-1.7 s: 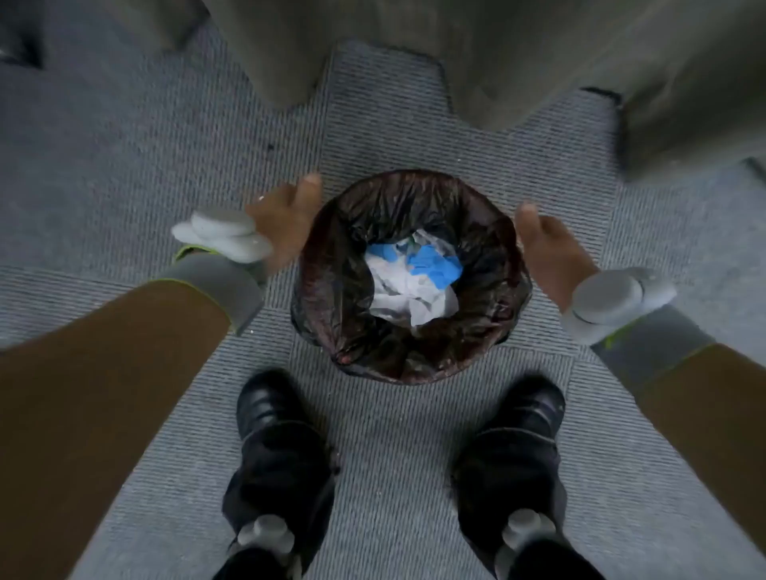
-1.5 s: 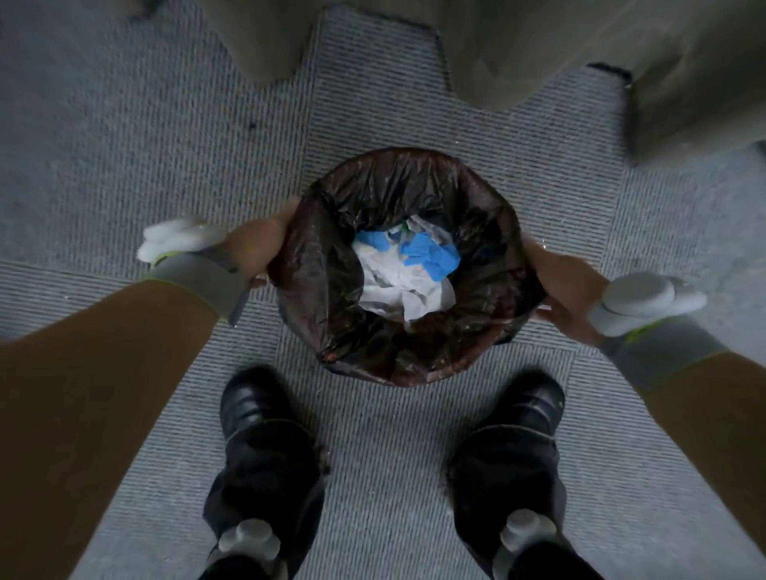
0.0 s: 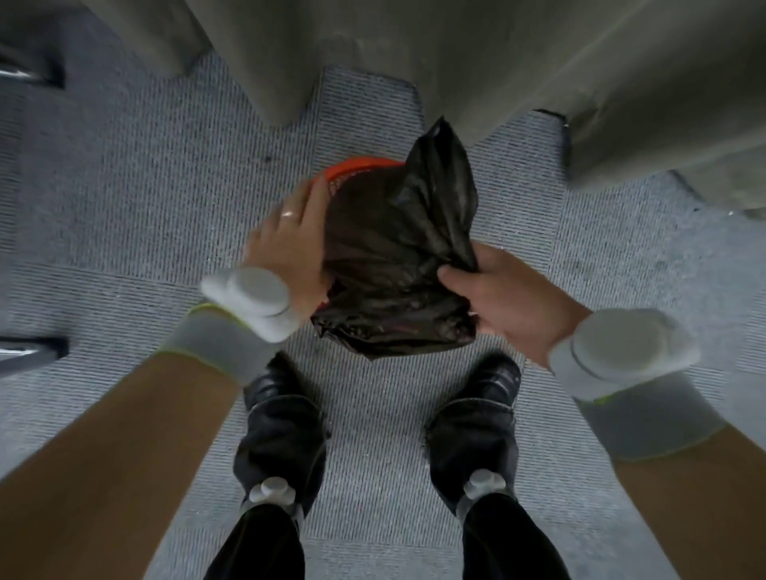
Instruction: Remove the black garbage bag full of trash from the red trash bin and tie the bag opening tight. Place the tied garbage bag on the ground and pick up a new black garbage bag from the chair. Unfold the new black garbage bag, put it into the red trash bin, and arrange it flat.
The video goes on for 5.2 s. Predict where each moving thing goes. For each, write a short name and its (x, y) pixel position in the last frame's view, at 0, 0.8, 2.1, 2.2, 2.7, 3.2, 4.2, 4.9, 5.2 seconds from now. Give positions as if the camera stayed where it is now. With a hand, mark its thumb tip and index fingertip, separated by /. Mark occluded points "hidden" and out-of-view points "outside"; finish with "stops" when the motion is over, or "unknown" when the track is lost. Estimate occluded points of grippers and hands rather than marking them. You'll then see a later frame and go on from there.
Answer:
black garbage bag full of trash: (395, 257) (434, 208) (564, 214) (596, 247) (638, 289) (588, 280) stops
empty black garbage bag: hidden hidden hidden hidden hidden hidden hidden outside (379, 198)
left hand: (333, 267)/(324, 177) (519, 350)/(506, 297) (596, 258)/(587, 211) (669, 311)/(644, 290) (619, 344)/(611, 331) (438, 253)/(439, 242) unknown
right hand: (433, 266)/(419, 256) (488, 78)/(427, 90) outside outside (731, 349)/(687, 347) (542, 269)/(536, 257) unknown

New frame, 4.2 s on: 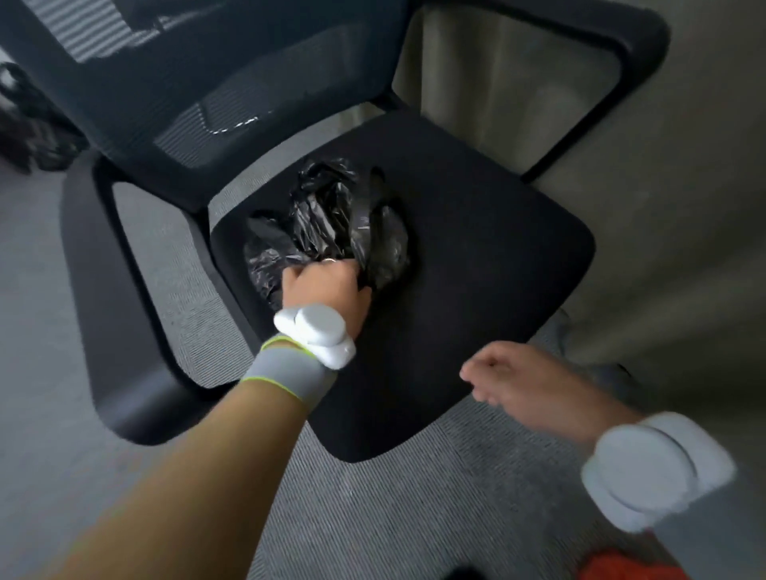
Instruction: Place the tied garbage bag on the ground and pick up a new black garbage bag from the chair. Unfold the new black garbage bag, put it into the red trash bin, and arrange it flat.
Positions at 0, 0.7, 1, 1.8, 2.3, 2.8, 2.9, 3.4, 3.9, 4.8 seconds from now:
empty black garbage bag: (329, 227) outside outside outside outside outside outside outside outside outside
left hand: (366, 284)/(350, 282) outside outside outside outside outside outside (682, 550)/(658, 529) (654, 576)/(590, 552) outside
right hand: (457, 361)/(455, 379) outside outside outside outside outside outside outside outside outside

